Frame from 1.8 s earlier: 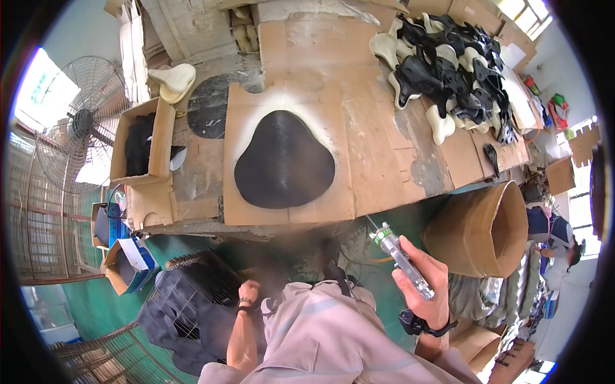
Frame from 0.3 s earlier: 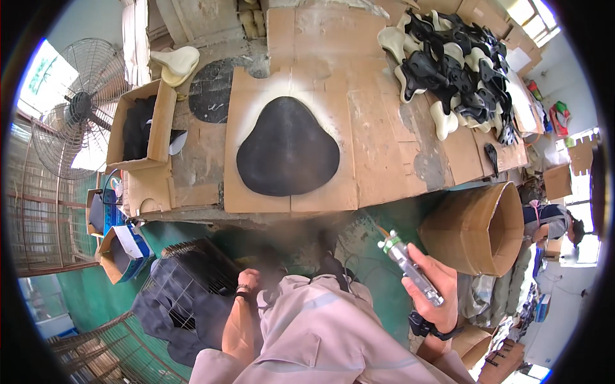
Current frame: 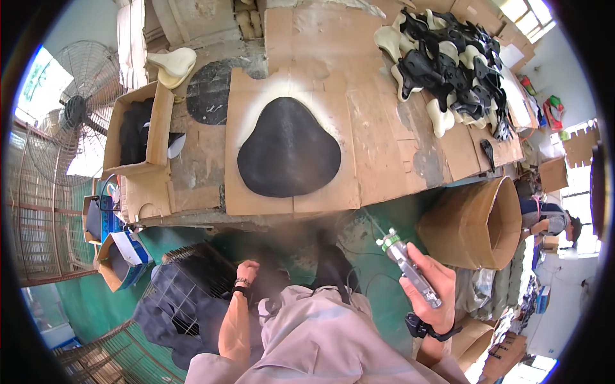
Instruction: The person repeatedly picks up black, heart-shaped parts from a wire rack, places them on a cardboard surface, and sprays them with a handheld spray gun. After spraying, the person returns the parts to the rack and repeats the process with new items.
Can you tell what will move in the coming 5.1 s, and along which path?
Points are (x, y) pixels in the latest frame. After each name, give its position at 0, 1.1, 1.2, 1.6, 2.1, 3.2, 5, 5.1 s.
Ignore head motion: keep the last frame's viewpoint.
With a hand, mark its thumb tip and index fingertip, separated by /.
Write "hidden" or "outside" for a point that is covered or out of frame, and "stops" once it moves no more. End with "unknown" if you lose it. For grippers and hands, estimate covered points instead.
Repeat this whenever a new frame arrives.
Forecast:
metal spray gun: (408, 267) (423, 245) (411, 232) (324, 171) (322, 163) (316, 227) (279, 242) (277, 239)
black saddle cover: (288, 151) (288, 151) (288, 148) (309, 118) (146, 129) (155, 303) (165, 312) (165, 312)
left hand: (254, 266)/(256, 264) (247, 181)/(244, 180) (249, 179)/(247, 180) (275, 109)/(276, 103) (116, 176)/(103, 150) (175, 318)/(172, 314) outside outside
right hand: (406, 281)/(410, 245) (421, 257)/(427, 227) (409, 247)/(413, 215) (327, 179)/(327, 163) (323, 172)/(326, 172) (324, 237)/(327, 231) (288, 249)/(275, 244) (286, 244)/(272, 240)

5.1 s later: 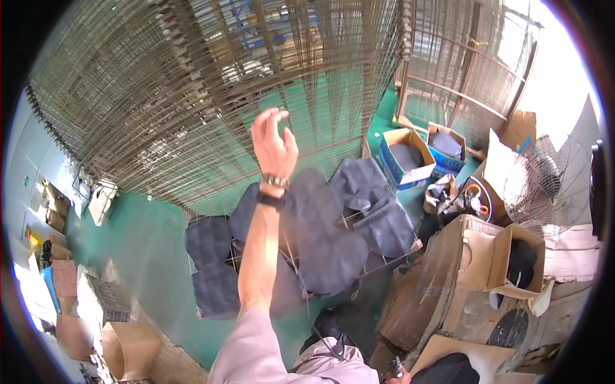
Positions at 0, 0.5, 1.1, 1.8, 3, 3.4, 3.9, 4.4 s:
metal spray gun: (396, 368) (396, 380) outside outside outside outside outside outside
black saddle cover: (447, 372) (447, 372) (447, 372) (439, 382) hidden (441, 383) stops
wire grid rack shelf: (264, 130) (293, 173) (403, 293) stops
left hand: (286, 130)/(285, 114) (297, 161)/(299, 148) (385, 324)/(390, 327) (433, 361)/(445, 355) unknown
right hand: (389, 374)/(396, 363) outside/(398, 377) outside outside outside outside outside outside

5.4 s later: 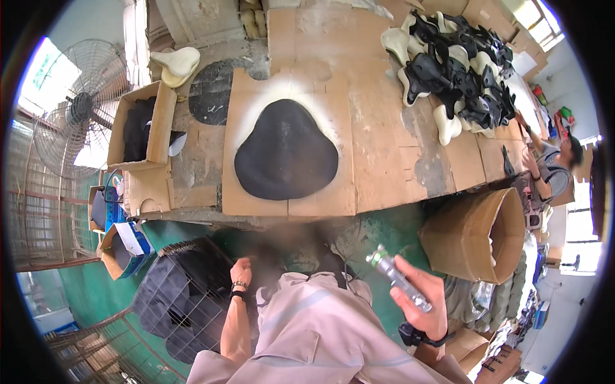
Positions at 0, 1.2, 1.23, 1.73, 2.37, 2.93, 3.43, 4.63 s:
metal spray gun: (398, 277) (417, 291) (416, 294) (418, 249) (312, 242) (234, 271) (237, 277) (400, 288)
black saddle cover: (286, 153) (286, 153) (286, 153) (263, 162) (138, 267) (128, 300) (156, 313) (165, 281)
left hand: (245, 265)/(247, 259) (251, 186)/(243, 178) (251, 187)/(244, 178) (259, 137)/(257, 142) (123, 289)/(115, 275) (131, 326)/(131, 325) (161, 340)/(167, 343) (249, 274)/(247, 269)
right hand: (395, 294)/(399, 261) (410, 306)/(417, 274) (413, 307)/(420, 275) (413, 260)/(411, 240) (317, 254)/(307, 237) (241, 281)/(229, 264) (242, 284)/(231, 268) (400, 302)/(401, 271)

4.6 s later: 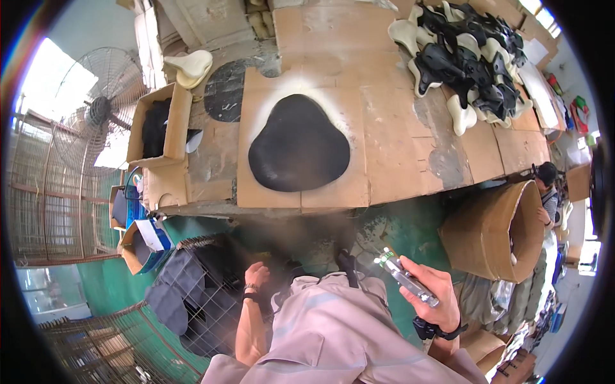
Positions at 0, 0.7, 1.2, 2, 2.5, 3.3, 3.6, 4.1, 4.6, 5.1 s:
metal spray gun: (405, 277) (409, 248) (408, 269) (426, 271) (409, 291) (381, 253) (334, 252) (234, 270) (233, 269) (362, 270)
black saddle cover: (299, 147) (299, 147) (299, 147) (299, 147) (299, 147) (264, 119) (139, 205) (138, 329) (185, 341) (166, 303)
left hand: (264, 267)/(262, 263) (261, 278)/(262, 273) (264, 277)/(265, 274) (256, 201)/(255, 198) (267, 180)/(259, 172) (236, 128)/(240, 115) (152, 231)/(150, 224) (158, 349)/(154, 345) (208, 332)/(214, 337) (247, 262)/(246, 256)
right hand: (405, 293)/(405, 259) (406, 263)/(411, 229) (405, 282)/(411, 248) (417, 280)/(430, 252) (410, 300)/(418, 271) (377, 263)/(381, 235) (334, 262)/(329, 235) (239, 276)/(231, 265) (242, 277)/(226, 263) (358, 281)/(362, 252)

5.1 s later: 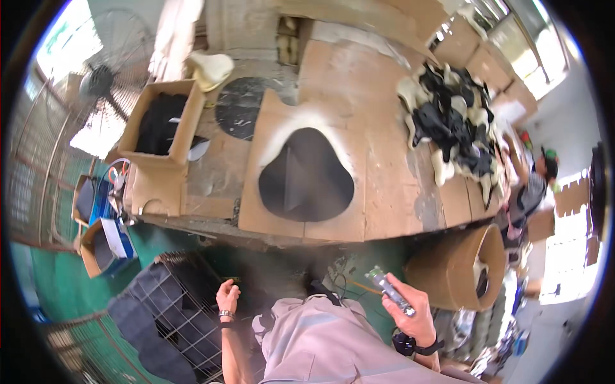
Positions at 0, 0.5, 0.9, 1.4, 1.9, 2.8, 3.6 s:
metal spray gun: (390, 292) (419, 283) (408, 296) (433, 283) (422, 269) (429, 267) (433, 286)
left hand: (235, 287)/(232, 281) (251, 285)/(248, 280) (247, 296)/(247, 293) (250, 279)/(249, 274) (293, 214)/(298, 207) (244, 303)/(250, 299) (249, 257)/(252, 254)
right hand: (386, 302)/(390, 278) (413, 293)/(422, 268) (406, 306)/(409, 279) (428, 293)/(434, 271) (418, 279)/(425, 252) (423, 278)/(431, 252) (429, 297)/(434, 275)

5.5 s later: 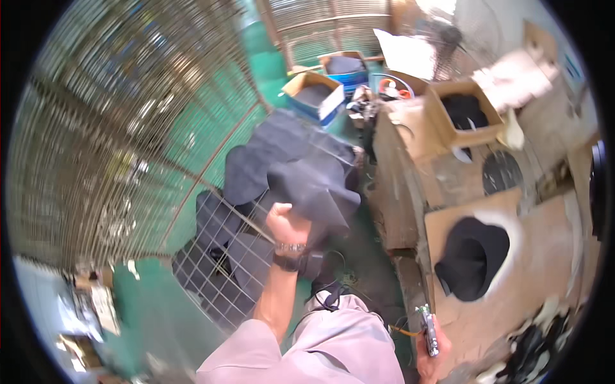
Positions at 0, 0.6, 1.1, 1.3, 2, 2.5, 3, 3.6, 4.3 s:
metal spray gun: (429, 329) (354, 277) (382, 304) (406, 337) (458, 354) (477, 324) (477, 324) (477, 324) (470, 326)
black saddle cover: (312, 195) (202, 216) (229, 220) stops
black saddle cover: (467, 264) (467, 264) (467, 264) (467, 264) (478, 265) (483, 265) (472, 252) (466, 251) (472, 253)
left hand: (285, 210)/(291, 190) (199, 251)/(205, 248) (329, 230)/(329, 224) (399, 254)/(401, 248) (473, 248)/(478, 234) (481, 250)/(489, 240) (477, 223)/(482, 218) (452, 218)/(448, 212) (437, 264)/(439, 266)
right hand: (423, 338)/(433, 318) (358, 290)/(357, 263) (378, 320)/(393, 296) (390, 345)/(414, 328) (445, 355)/(466, 351) (466, 296)/(476, 296) (467, 280)/(459, 286) (475, 285)/(473, 286) (453, 332)/(463, 330)

